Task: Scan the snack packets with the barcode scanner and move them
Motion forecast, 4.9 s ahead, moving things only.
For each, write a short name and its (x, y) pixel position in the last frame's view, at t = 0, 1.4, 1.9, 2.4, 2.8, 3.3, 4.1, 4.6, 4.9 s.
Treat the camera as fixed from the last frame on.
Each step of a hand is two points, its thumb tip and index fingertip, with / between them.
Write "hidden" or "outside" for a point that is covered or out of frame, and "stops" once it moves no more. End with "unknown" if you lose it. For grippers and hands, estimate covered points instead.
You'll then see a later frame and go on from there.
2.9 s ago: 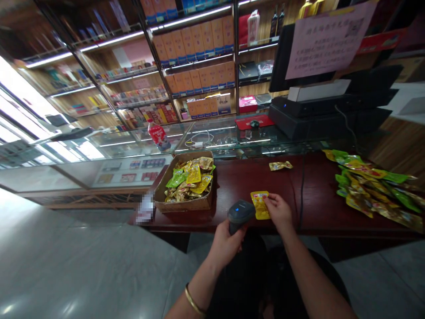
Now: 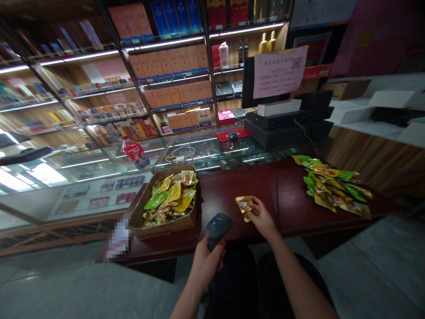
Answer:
handheld barcode scanner: (218, 229) (210, 221) (211, 221) (211, 222) (212, 220) (212, 225) (213, 230) stops
gold foil snack packet: (245, 206) (183, 182) stops
yellow snack packet: hidden hidden hidden (264, 166) (263, 200) (272, 195) (247, 207) (236, 210) (236, 209)
green snack packet: hidden hidden hidden (265, 162) (264, 196) (287, 201) stops
left hand: (226, 240)/(220, 248) (217, 225)/(215, 238) unknown
right hand: (246, 211)/(248, 201) (204, 173)/(203, 172) (285, 162)/(294, 158) (264, 175)/(265, 169) (266, 204)/(263, 199) (268, 195)/(280, 185) (245, 206)/(247, 199) (238, 209)/(237, 196) (238, 208)/(237, 196)

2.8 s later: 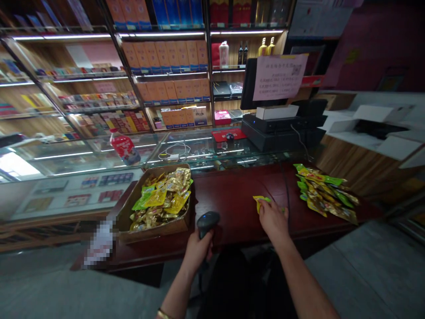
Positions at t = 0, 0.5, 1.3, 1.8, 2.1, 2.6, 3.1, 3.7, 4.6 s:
handheld barcode scanner: (207, 222) (206, 228) (209, 234) (211, 232) (210, 232) (209, 226) (200, 225) (201, 223) (204, 231)
yellow snack packet: (259, 203) (268, 198) (243, 210) (233, 213) (233, 212) (231, 214) (177, 182) stops
green snack packet: (266, 200) (290, 208) (290, 208) (290, 208) (290, 208) (290, 208) (290, 208) (290, 208) (235, 217)
left hand: (214, 229)/(210, 241) (214, 235)/(209, 245) (217, 243)/(213, 249) (219, 245)/(214, 253) (219, 243)/(214, 255) (216, 237)/(212, 248) (206, 230)/(205, 240) (207, 230)/(206, 243) (212, 244)/(207, 248)
right hand: (261, 207)/(259, 201) (263, 198)/(275, 189) (241, 208)/(242, 201) (234, 211)/(233, 198) (234, 211)/(234, 198) (233, 211)/(233, 199) (184, 174)/(187, 166) (263, 193)/(276, 187) (237, 213)/(235, 205)

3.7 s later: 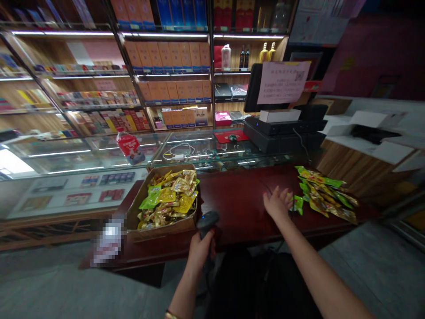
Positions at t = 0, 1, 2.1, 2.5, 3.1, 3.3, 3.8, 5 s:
handheld barcode scanner: (208, 222) (213, 229) (218, 234) (218, 234) (220, 233) (221, 233) (221, 235) (209, 243)
green snack packet: (297, 205) (245, 214) (244, 218) (239, 223) (240, 221) (240, 220) (239, 218) (146, 214)
left hand: (214, 228)/(213, 241) (221, 241)/(216, 245) (224, 251)/(222, 252) (225, 252)/(222, 252) (229, 250)/(225, 254) (231, 249)/(226, 254) (228, 255)/(225, 258) (219, 258)/(215, 263)
right hand: (267, 193)/(279, 188) (243, 212)/(240, 205) (243, 224)/(238, 206) (237, 222)/(232, 212) (236, 222)/(236, 208) (236, 221)/(237, 208) (236, 221)/(236, 209) (253, 193)/(262, 188)

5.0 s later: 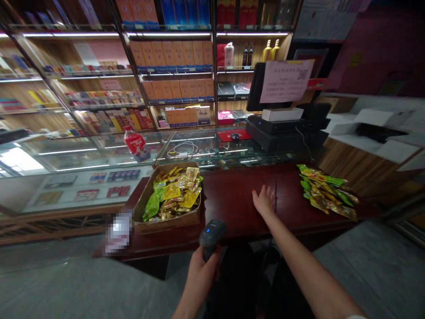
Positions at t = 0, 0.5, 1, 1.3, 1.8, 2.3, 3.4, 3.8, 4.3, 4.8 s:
handheld barcode scanner: (212, 236) (221, 237) (222, 238) (222, 237) (217, 235) (224, 235) (218, 237) (201, 243) (218, 241) (220, 240)
green snack packet: hidden hidden (276, 193) (259, 199) (239, 214) (237, 219) (231, 216) (167, 188) (146, 211) (146, 211)
gold foil snack packet: hidden hidden hidden (288, 191) (288, 191) (288, 191) (288, 191) (288, 191) (288, 191) (250, 200)
left hand: (221, 249)/(218, 253) (231, 252)/(226, 257) (231, 253)/(227, 257) (229, 252)/(225, 255) (226, 252)/(223, 253) (227, 253)/(227, 254) (222, 254)/(221, 258) (208, 260)/(207, 269) (227, 257)/(223, 263) (228, 255)/(224, 260)
right hand: (255, 190)/(264, 186) (297, 191)/(305, 186) (275, 196)/(280, 193) (261, 204)/(253, 198) (245, 213)/(249, 204) (238, 220)/(240, 202) (231, 219)/(232, 201) (167, 198)/(168, 179) (267, 191)/(279, 188) (246, 207)/(243, 200)

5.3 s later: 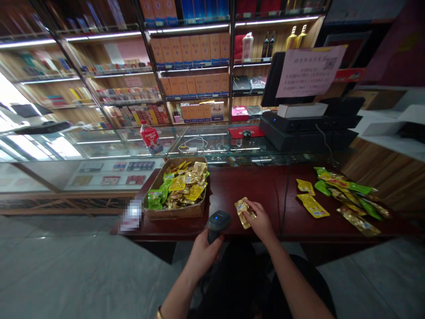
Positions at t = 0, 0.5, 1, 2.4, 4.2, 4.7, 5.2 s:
handheld barcode scanner: (218, 223) (227, 216) (230, 219) (212, 219) (199, 223) (196, 224) (207, 230)
gold foil snack packet: (244, 212) (249, 206) (250, 207) (233, 199) (187, 184) stops
left hand: (223, 237)/(220, 238) (234, 228)/(229, 231) (238, 232)/(231, 240) (223, 234)/(217, 235) (211, 236)/(204, 240) (207, 234)/(201, 243) (219, 243)/(213, 250)
right hand: (245, 211)/(244, 199) (250, 209)/(250, 203) (251, 209)/(250, 202) (236, 199)/(239, 191) (357, 261)/(346, 249) unknown

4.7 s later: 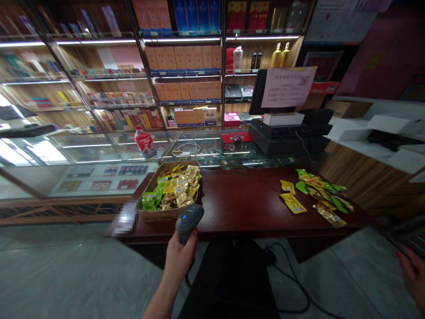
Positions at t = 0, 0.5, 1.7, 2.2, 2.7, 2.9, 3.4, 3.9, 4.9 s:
handheld barcode scanner: (189, 221) (199, 226) (213, 223) (218, 228) (214, 227) (204, 229) (197, 227) (205, 227) (208, 227)
yellow snack packet: (293, 204) (293, 204) (242, 202) (240, 202) (239, 201) (215, 188) (181, 187) stops
yellow snack packet: (288, 187) (288, 187) (288, 187) (288, 187) (288, 187) (288, 187) (288, 187) (263, 187) (228, 198)
left hand: (199, 229)/(194, 238) (209, 237)/(204, 244) (220, 235)/(215, 237) (221, 241)/(219, 242) (219, 240)/(215, 242) (211, 239)/(208, 243) (206, 237)/(200, 245) (213, 238)/(208, 243) (213, 238)/(210, 241)

